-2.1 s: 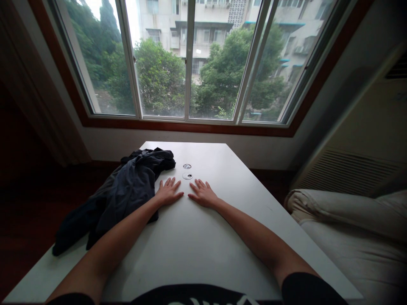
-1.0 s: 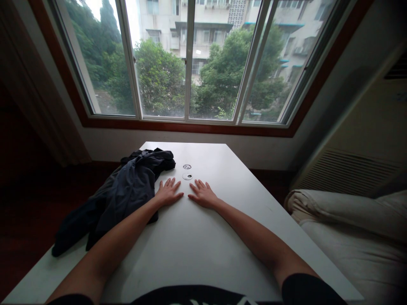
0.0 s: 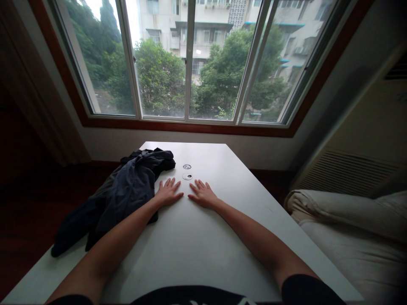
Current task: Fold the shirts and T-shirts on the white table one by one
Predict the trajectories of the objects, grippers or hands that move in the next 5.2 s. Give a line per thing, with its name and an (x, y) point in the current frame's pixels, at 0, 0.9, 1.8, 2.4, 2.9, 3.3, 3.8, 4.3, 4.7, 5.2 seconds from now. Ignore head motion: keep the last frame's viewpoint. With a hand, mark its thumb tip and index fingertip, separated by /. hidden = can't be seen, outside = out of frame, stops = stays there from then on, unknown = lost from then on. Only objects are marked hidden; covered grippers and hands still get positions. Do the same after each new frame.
navy polo shirt with white trim: (131, 187) (131, 187) (131, 187) (138, 193) (195, 207) (199, 232) (199, 232) (201, 219) (203, 217) (200, 217)
black garment: (162, 157) (162, 157) (162, 157) (162, 157) (162, 157) (130, 188) (139, 189) (130, 181) (129, 187) (129, 187)

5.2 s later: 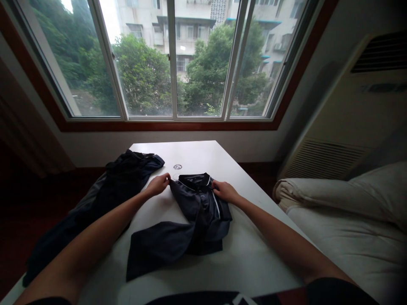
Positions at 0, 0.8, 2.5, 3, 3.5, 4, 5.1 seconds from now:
navy polo shirt with white trim: (192, 219) (190, 215) (223, 214) (201, 228) (197, 223) (196, 216) (199, 213)
left hand: (168, 180)/(170, 180) (167, 180)/(162, 175) (81, 55)/(89, 59) (174, 173)/(173, 169) (183, 176)/(179, 170) (183, 177)/(184, 173) (245, 272)/(252, 249)
right hand: (215, 190)/(213, 189) (210, 178)/(211, 176) (320, 72)/(310, 83) (216, 170)/(217, 166) (201, 173)/(204, 167) (202, 168)/(202, 164) (239, 172)/(242, 171)

